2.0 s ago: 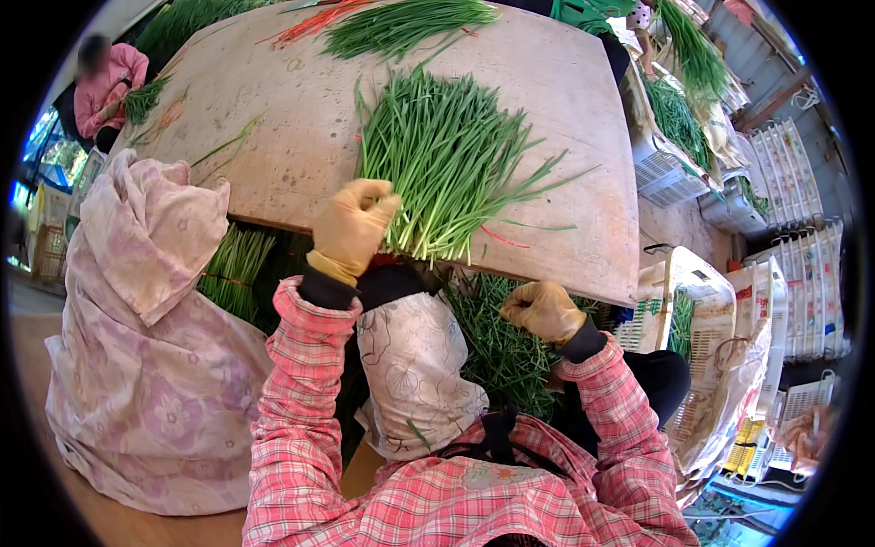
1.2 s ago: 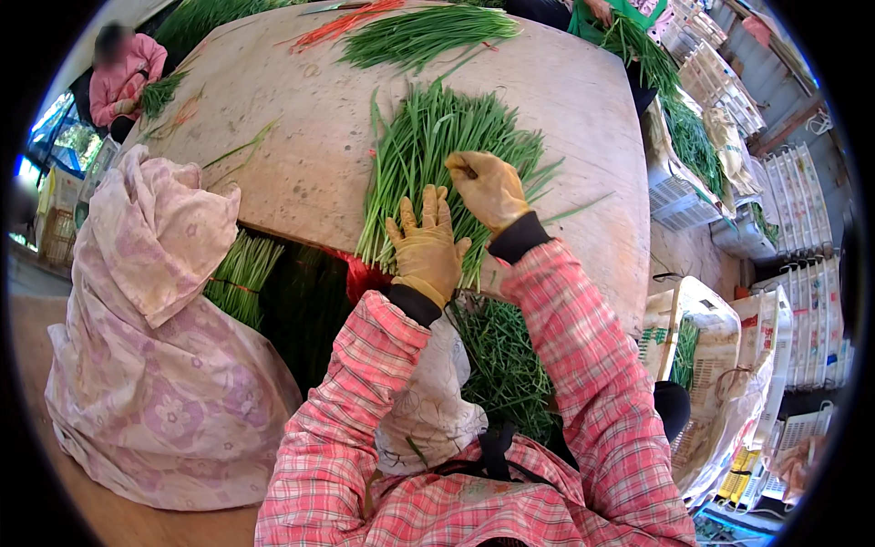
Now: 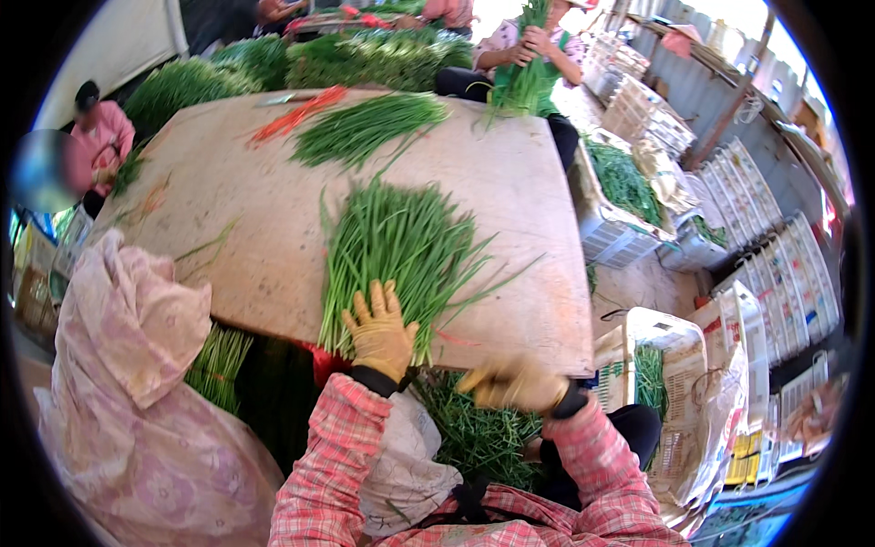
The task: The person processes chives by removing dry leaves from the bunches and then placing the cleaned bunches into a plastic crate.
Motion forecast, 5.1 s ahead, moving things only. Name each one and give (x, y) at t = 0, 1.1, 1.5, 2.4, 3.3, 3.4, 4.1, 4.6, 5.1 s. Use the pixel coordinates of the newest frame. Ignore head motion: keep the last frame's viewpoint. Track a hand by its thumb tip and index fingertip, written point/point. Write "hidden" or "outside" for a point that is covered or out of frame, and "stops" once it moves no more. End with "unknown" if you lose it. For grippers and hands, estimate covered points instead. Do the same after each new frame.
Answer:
large bunch of untrimmed chives: hidden hidden hidden hidden (624, 387) (619, 383) (609, 378) (608, 381) (632, 415)
left hand: (412, 325)/(386, 283) (419, 325)/(414, 298) (394, 289)/(381, 284) (389, 327)/(397, 287) (468, 454)/(471, 437) (464, 461)/(467, 445) (459, 460)/(458, 444) (458, 460)/(457, 444) (603, 396)/(615, 366)
right hand: (487, 395)/(471, 376) (641, 449)/(635, 449) (620, 462)/(614, 462) (609, 466)/(606, 464) (601, 397)/(621, 387) (599, 387)/(626, 375) (588, 390)/(619, 375) (605, 398)/(629, 393) (632, 430)/(643, 423)

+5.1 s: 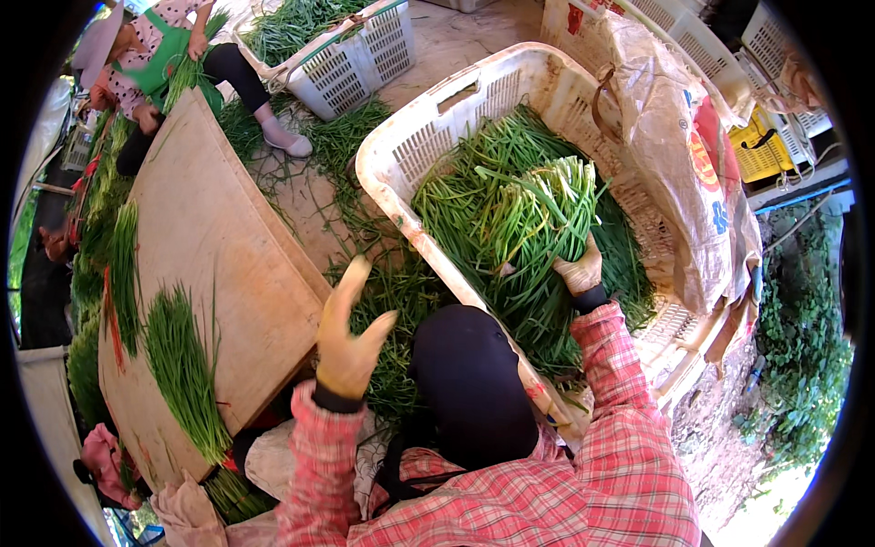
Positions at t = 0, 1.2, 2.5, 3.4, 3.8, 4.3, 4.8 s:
large bunch of untrimmed chives: (536, 230) (152, 316) (242, 310) (225, 310) (235, 321) (225, 332) (218, 306)
handful of green chives: hidden hidden hidden hidden hidden (264, 285) (246, 301)
left hand: (391, 320)/(368, 272) (161, 398)/(118, 348) (259, 375)/(233, 341) (263, 348)/(247, 324) (272, 358)/(264, 335) (269, 363)/(234, 334) (285, 348)/(224, 333)
right hand: (549, 252)/(565, 222) (186, 351)/(166, 273) (310, 299)/(286, 287) (272, 349)/(273, 297) (290, 364)/(290, 328) (294, 343)/(300, 316) (279, 369)/(285, 335)

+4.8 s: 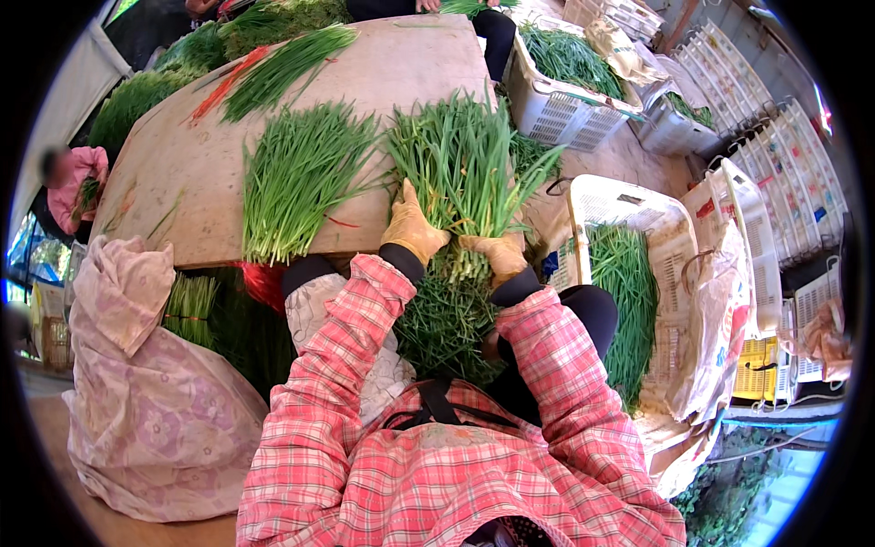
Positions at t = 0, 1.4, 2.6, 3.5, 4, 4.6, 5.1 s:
handful of green chives: (484, 181) (473, 295) (549, 155) (318, 305) (287, 325) (291, 346) (318, 355)
left hand: (444, 234)/(401, 181) (442, 287)/(478, 290) (551, 209)/(542, 132) (207, 256)/(223, 232) (178, 312)/(183, 298) (186, 342)/(195, 335) (214, 323)/(224, 319)
right hand: (461, 238)/(469, 224) (472, 391)/(474, 371) (529, 196)/(512, 175) (502, 306)/(486, 320) (597, 320)/(595, 330) (496, 324)/(500, 321) (429, 349)/(432, 336)

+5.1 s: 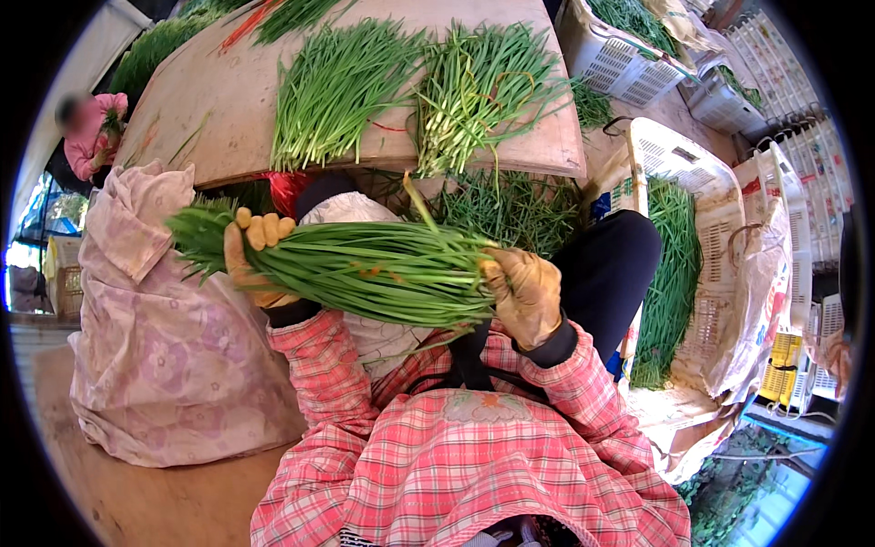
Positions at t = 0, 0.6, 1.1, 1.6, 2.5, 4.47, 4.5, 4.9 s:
left hand: (232, 226)/(243, 219) (250, 225)/(259, 226) (257, 227)/(265, 215) (257, 231)/(265, 216) (253, 237)/(259, 221) (261, 235)/(262, 232) (261, 234)/(262, 229) (259, 238)/(258, 241)
right hand: (484, 266)/(489, 251) (448, 291)/(451, 266) (530, 264)/(530, 242) (480, 245)/(477, 240) (423, 316)/(426, 296) (488, 279)/(491, 273) (501, 275)/(504, 272) (494, 272)/(503, 222)

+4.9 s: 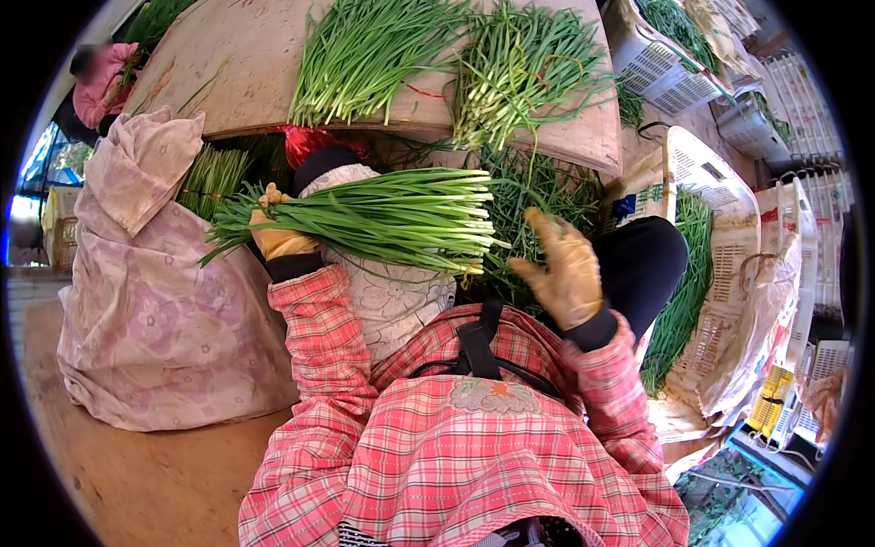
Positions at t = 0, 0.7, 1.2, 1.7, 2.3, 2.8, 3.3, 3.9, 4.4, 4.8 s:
handful of green chives: (366, 219) (375, 210) (371, 207) (366, 208) (372, 212) (368, 207) (365, 202) (362, 224) (358, 238) (366, 243)
left hand: (266, 196)/(265, 199) (260, 202)/(266, 191) (263, 202)/(269, 192) (265, 207)/(275, 199) (266, 201)/(273, 190) (263, 198)/(272, 203) (268, 195)/(281, 204) (261, 202)/(265, 216) (254, 215)/(258, 206) (257, 210)/(269, 182)
right hand: (518, 260)/(536, 210) (455, 236)/(478, 197) (458, 238)/(465, 217) (534, 259)/(535, 239) (498, 231)/(487, 222) (446, 264)/(438, 250) (540, 264)/(560, 233) (529, 254)/(540, 219) (529, 257)/(534, 236) (520, 236)/(520, 229)

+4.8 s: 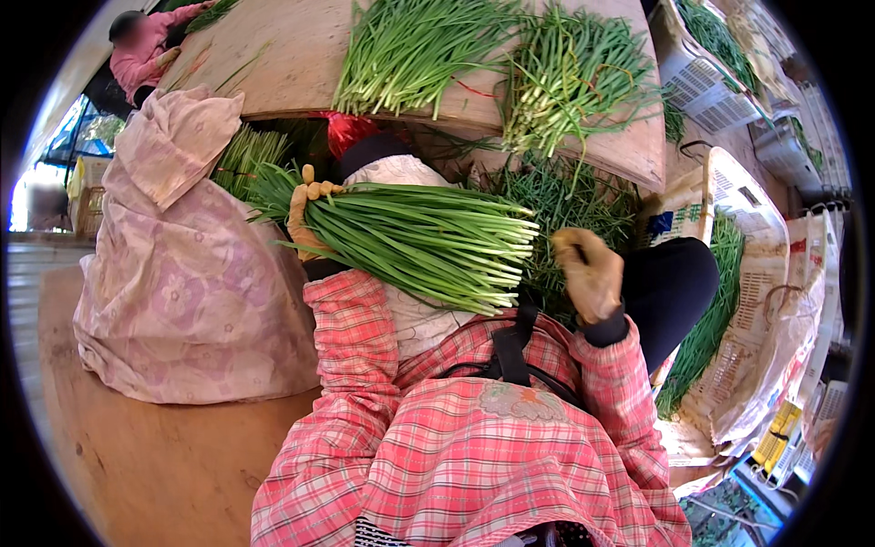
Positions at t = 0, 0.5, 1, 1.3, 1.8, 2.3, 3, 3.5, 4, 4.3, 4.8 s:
handful of green chives: (405, 235) (398, 234) (410, 239) (388, 267) (382, 265) (385, 262) (377, 275) (384, 276) (389, 255) (393, 254) (412, 244)
left hand: (296, 192)/(310, 166) (305, 187)/(314, 163) (293, 195)/(302, 171) (286, 191)/(279, 217) (277, 211)/(277, 220) (283, 206)/(288, 216) (273, 232)/(280, 231) (279, 224)/(286, 226) (290, 190)/(295, 207) (278, 187)/(288, 175) (304, 167)/(317, 162)
right hand: (561, 245)/(562, 237) (495, 247)/(494, 241) (533, 245)/(548, 210) (463, 323)/(479, 308) (470, 293)/(473, 264) (479, 260)/(464, 245) (467, 263)/(475, 225) (520, 281)/(524, 259) (492, 281)/(488, 276) (497, 277)/(486, 265) (524, 265)/(532, 265)

